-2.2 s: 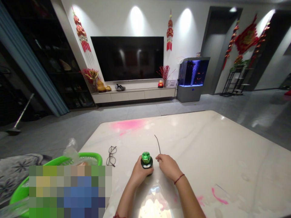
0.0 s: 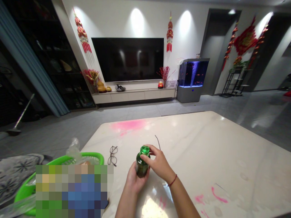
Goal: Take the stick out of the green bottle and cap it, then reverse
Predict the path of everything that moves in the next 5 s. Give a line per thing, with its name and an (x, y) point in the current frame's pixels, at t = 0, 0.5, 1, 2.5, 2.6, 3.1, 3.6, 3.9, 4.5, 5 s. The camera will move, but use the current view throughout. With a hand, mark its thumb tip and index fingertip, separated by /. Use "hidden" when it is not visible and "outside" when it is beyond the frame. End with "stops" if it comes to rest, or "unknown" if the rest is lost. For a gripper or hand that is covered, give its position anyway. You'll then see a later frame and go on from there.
right hand: (142, 157)/(142, 147) (141, 155)/(145, 150) (143, 155)/(144, 148) (148, 152)/(145, 147) (146, 154)/(144, 147) (143, 159)/(148, 142) (149, 156)/(149, 145) (146, 158)/(146, 146) stops

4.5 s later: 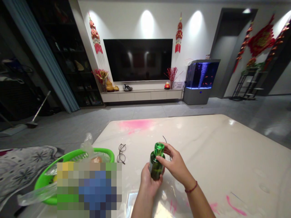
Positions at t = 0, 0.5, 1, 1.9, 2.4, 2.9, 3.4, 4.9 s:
shiny green bottle cap: (159, 150) (160, 150) (162, 150) (159, 149) (163, 146) (168, 144) (171, 151) (167, 156)
left hand: (154, 161)/(157, 161) (155, 161)/(158, 160) (156, 161)/(160, 162) (152, 160)/(156, 160) (153, 161)/(156, 160) (151, 160)/(155, 160) (151, 159)/(154, 160) (149, 157)/(152, 157)
right hand: (158, 157)/(158, 144) (159, 157)/(159, 143) (164, 156)/(165, 137) (156, 155)/(160, 140) (161, 151)/(164, 137) (165, 150)/(168, 137) (170, 151)/(166, 146) (160, 157)/(159, 153)

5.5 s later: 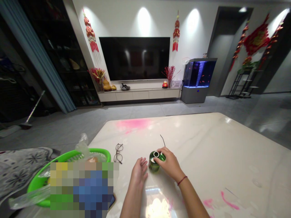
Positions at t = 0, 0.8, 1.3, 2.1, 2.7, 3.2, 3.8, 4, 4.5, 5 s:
shiny green bottle cap: (161, 157) (158, 159) (157, 159) (157, 157) (161, 153) (158, 151) (159, 151) (158, 153) (156, 152) (153, 153)
left hand: (142, 158)/(147, 158) (144, 160)/(148, 158) (145, 159)/(148, 158) (146, 159)/(148, 154) (148, 154)/(148, 152) (155, 157)/(155, 154) (159, 160)/(156, 150) (159, 160)/(156, 150) (158, 157)/(154, 148) (156, 155)/(150, 149)
right hand: (156, 158)/(155, 154) (153, 161)/(152, 156) (151, 161)/(150, 156) (152, 159)/(151, 155) (159, 147)/(156, 144) (161, 145)/(157, 143) (161, 144)/(157, 144) (161, 145)/(155, 146) (161, 146)/(158, 143) (158, 157)/(155, 148)

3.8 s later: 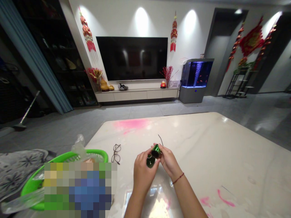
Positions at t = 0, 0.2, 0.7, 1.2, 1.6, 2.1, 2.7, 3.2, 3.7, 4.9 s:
shiny green bottle cap: (156, 151) (156, 153) (154, 151) (152, 152) (156, 149) (175, 150) (177, 159) (176, 161) (175, 164) (175, 164)
short white stick: hidden hidden hidden hidden hidden (165, 157) (165, 157) hidden hidden (155, 147)
left hand: (157, 160)/(154, 150) (156, 160)/(154, 150) (155, 157)/(151, 148) (153, 155)/(148, 150) (146, 153)/(146, 149) (148, 160)/(143, 151) (152, 164)/(146, 153) stops
right hand: (159, 144)/(154, 144) (158, 145)/(153, 146) (159, 146)/(155, 143) (155, 157)/(153, 148) (155, 156)/(155, 148) (173, 156)/(171, 149) (178, 164)/(176, 159) (164, 158)/(165, 156) (165, 155)/(165, 156) (158, 141)/(157, 140)

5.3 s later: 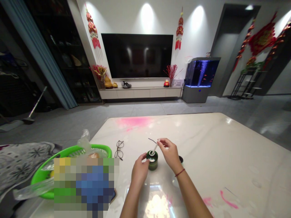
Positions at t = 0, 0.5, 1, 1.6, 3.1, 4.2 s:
short white stick: (155, 148) (153, 152) stops
left hand: (148, 159)/(148, 153) (148, 159)/(148, 153) (148, 159)/(148, 154) (148, 159)/(148, 153) (144, 153)/(142, 150) (146, 149)/(145, 152)
right hand: (159, 142)/(157, 141) (154, 148)/(153, 148) (152, 151)/(151, 152) (157, 148)/(155, 148) (165, 149)/(164, 151) (165, 143)/(164, 142)

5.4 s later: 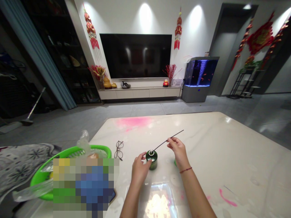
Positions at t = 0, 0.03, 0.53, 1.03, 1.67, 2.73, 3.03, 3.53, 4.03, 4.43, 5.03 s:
dark green glass bottle: (152, 160) (152, 160) (152, 160) (152, 160) (152, 160) (152, 160) (152, 160) (152, 153) (152, 146) (149, 140) (149, 136)
long thin black reed stick: (167, 140) (167, 140) (162, 141) (156, 142) (157, 142) (158, 142) (158, 142) (159, 138) (159, 131) (155, 126) (155, 122)
left hand: (150, 160)/(146, 153) (150, 160)/(146, 153) (150, 160)/(146, 152) (150, 160)/(146, 153) (147, 156)/(146, 153) (145, 154)/(148, 154) (141, 152)/(143, 151) (141, 163)/(140, 163) (152, 195)/(144, 167) (152, 202)/(144, 167) (151, 202)/(145, 167)
right hand: (169, 138)/(169, 140) (168, 138)/(169, 140) (160, 141)/(161, 143) (153, 148)/(154, 148) (156, 153)/(156, 149) unknown

